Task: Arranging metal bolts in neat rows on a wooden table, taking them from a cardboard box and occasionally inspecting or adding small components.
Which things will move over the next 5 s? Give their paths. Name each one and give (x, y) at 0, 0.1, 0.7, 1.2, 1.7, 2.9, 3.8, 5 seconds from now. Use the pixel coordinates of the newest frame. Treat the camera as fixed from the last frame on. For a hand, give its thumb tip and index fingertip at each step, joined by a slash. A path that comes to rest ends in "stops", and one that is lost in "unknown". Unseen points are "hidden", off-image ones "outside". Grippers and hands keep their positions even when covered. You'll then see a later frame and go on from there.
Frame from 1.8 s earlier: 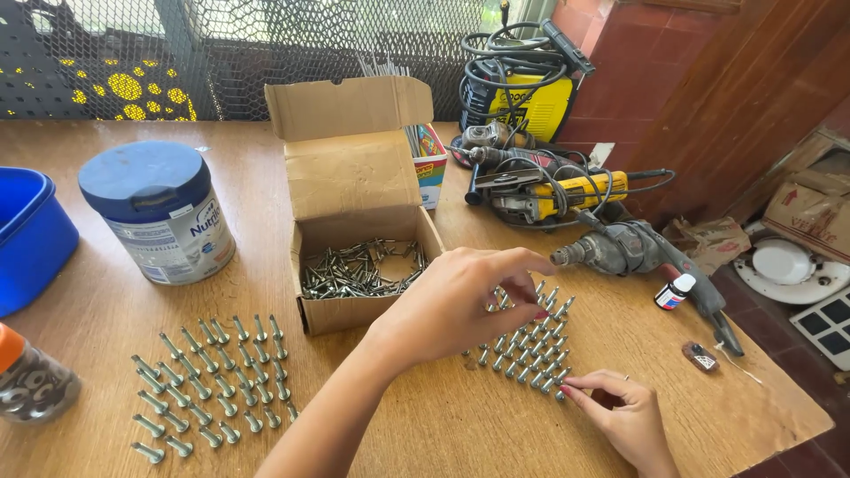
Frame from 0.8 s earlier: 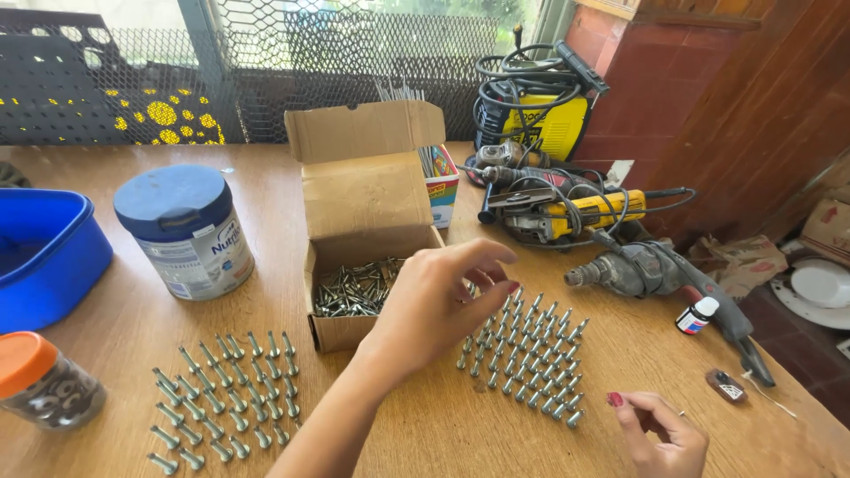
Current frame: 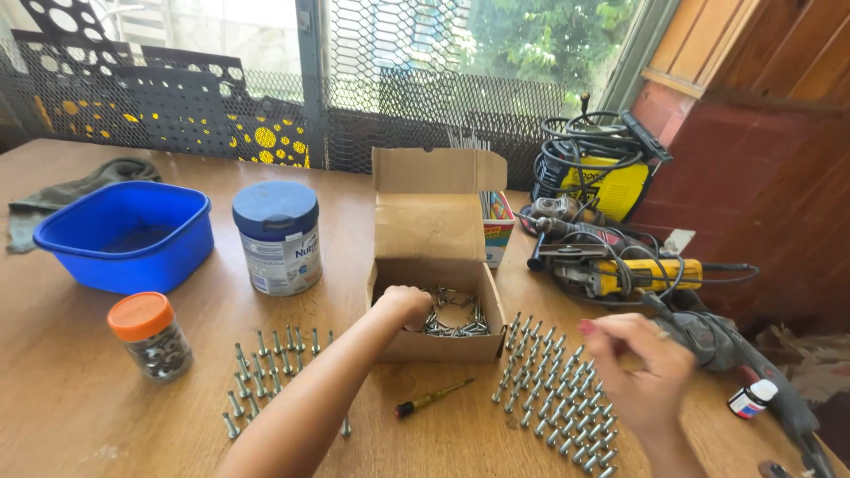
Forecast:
silver metal bolt: hidden hidden hidden (443, 336) hidden (639, 384) (629, 396) (628, 395)
left hand: (409, 318)/(420, 312) (406, 319)/(414, 314) (416, 329)/(408, 316) (439, 333)/(433, 332) (487, 359)/(484, 361) (429, 310)/(428, 316) (433, 308)/(427, 304) (454, 342)/(461, 340)
right hand: (590, 328)/(583, 332) (544, 331)/(536, 338) (445, 399)/(449, 401) (464, 382)/(466, 362) (489, 371)/(489, 354) (642, 387)/(646, 376) (633, 394)/(637, 383) (625, 371)/(625, 360)

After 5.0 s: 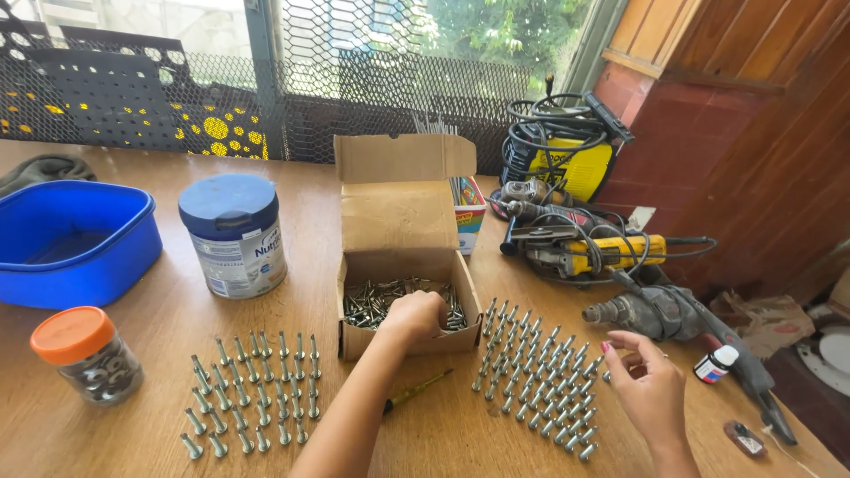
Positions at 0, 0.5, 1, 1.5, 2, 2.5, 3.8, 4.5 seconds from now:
silver metal bolt: hidden hidden hidden hidden hidden (502, 284) (620, 352) (609, 380)
left hand: (434, 334)/(441, 331) (419, 322)/(426, 321) (445, 310)/(445, 312) (441, 311)/(439, 297) (433, 302)/(438, 296) (504, 274)/(500, 272) (507, 297)/(498, 291) (422, 311)/(442, 307)
right hand: (605, 351)/(604, 340) (605, 352)/(605, 342) (605, 354)/(606, 343) (608, 358)/(608, 343) (604, 359)/(603, 345) (597, 354)/(596, 344) (621, 368)/(615, 334) (616, 381)/(610, 376)

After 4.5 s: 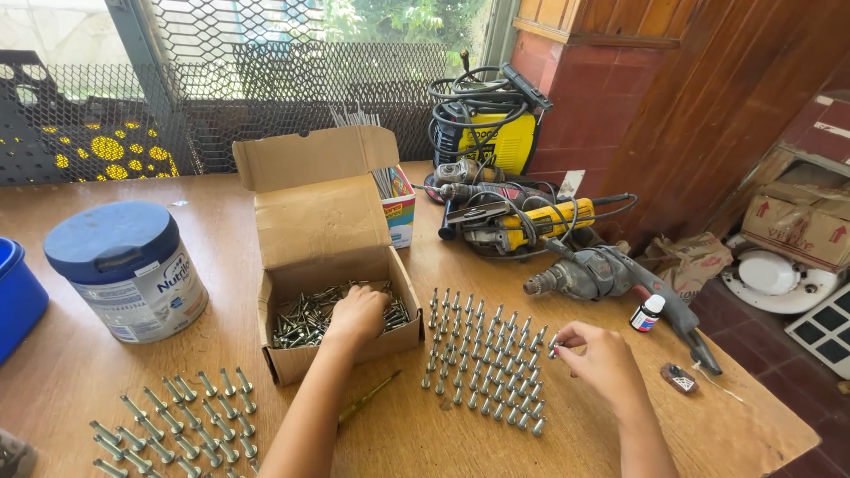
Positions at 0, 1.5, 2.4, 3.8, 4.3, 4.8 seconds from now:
silver metal bolt: hidden hidden hidden hidden (399, 286) (430, 287)
left hand: (364, 315)/(386, 307) (366, 327)/(370, 322) (373, 272)/(366, 263) (339, 312)/(347, 313) (398, 295)/(401, 291) (419, 301)/(425, 293)
right hand: (560, 352)/(554, 347) (551, 331)/(551, 326) (551, 328)/(550, 331) (464, 294)/(458, 282) (426, 309)/(420, 283) (455, 294)/(439, 285)

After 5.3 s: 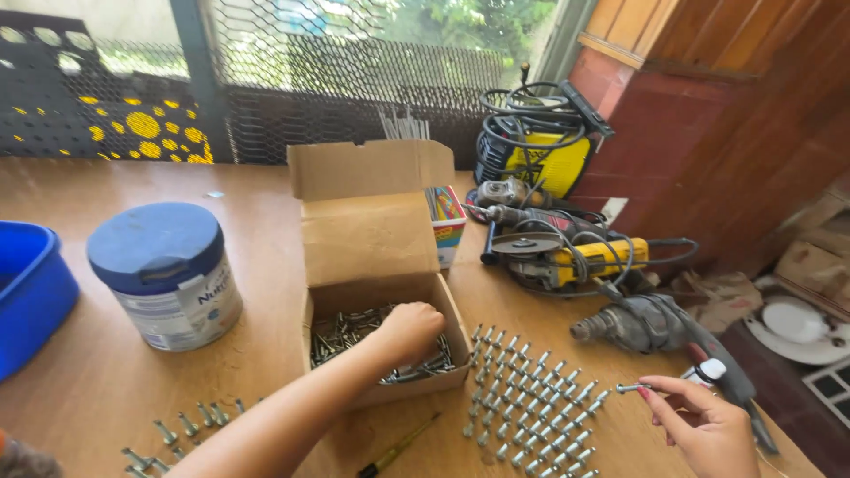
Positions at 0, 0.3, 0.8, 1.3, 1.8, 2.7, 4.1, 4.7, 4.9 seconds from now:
silver metal bolt: (631, 388) (633, 423) (598, 426) stops
long silver metal bolt: hidden hidden hidden hidden (476, 365) outside hidden outside outside
left hand: (427, 346)/(425, 338) (430, 338)/(433, 348) (424, 342)/(426, 349) (434, 331)/(431, 311) (470, 349)/(461, 329) outside/(160, 460) outside outside/(160, 467) (328, 394)/(333, 378)
right hand: (649, 395)/(642, 384) (645, 426)/(639, 423) (606, 425)/(599, 422) (628, 408)/(625, 402) (494, 397)/(487, 371) outside outside (409, 374)/(404, 358) (540, 325)/(531, 309)

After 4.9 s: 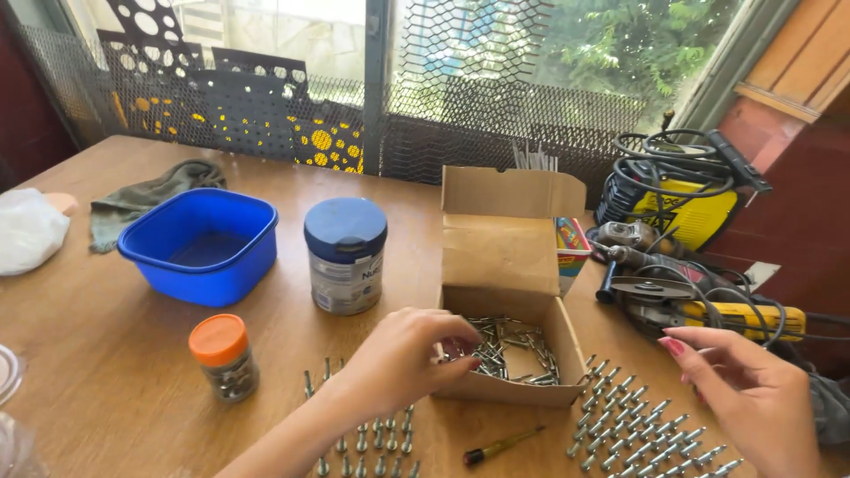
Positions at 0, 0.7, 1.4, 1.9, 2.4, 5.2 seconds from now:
silver metal bolt: hidden hidden (621, 350) (692, 385) outside hidden
left hand: (471, 361)/(474, 351) (521, 336)/(520, 341) (625, 359)/(617, 344) (641, 383)/(641, 367) (513, 379)/(512, 365) (458, 337)/(458, 333)
right hand: (670, 353)/(662, 337) (783, 369)/(782, 354) (695, 379)/(687, 364) (712, 400)/(702, 389) outside/(754, 477) unknown

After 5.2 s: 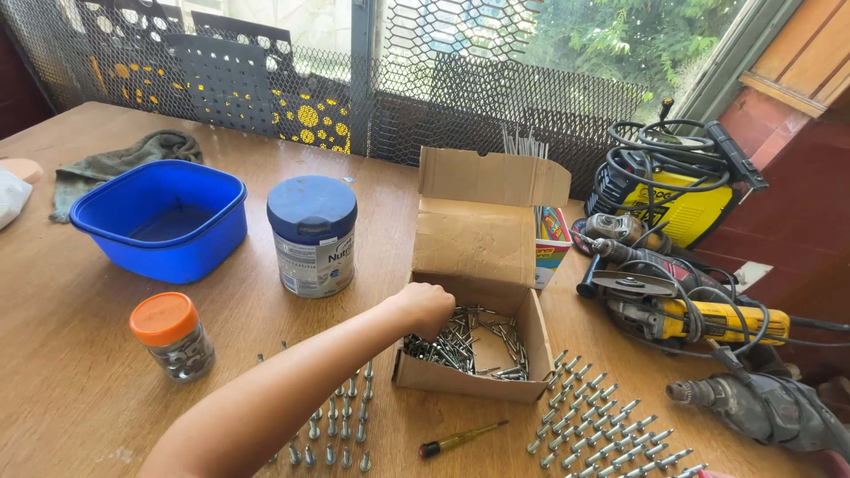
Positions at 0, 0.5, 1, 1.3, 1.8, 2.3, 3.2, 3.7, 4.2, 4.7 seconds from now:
long silver metal bolt: hidden hidden hidden hidden hidden (448, 335) (414, 409) outside outside hidden
left hand: (434, 328)/(435, 324) (450, 345)/(451, 336) (434, 331)/(439, 329) (444, 330)/(434, 323) (436, 340)/(441, 341) (459, 327)/(457, 321) (411, 370)/(408, 367) (341, 363)/(338, 356) (310, 396)/(313, 380) (318, 405)/(322, 392)

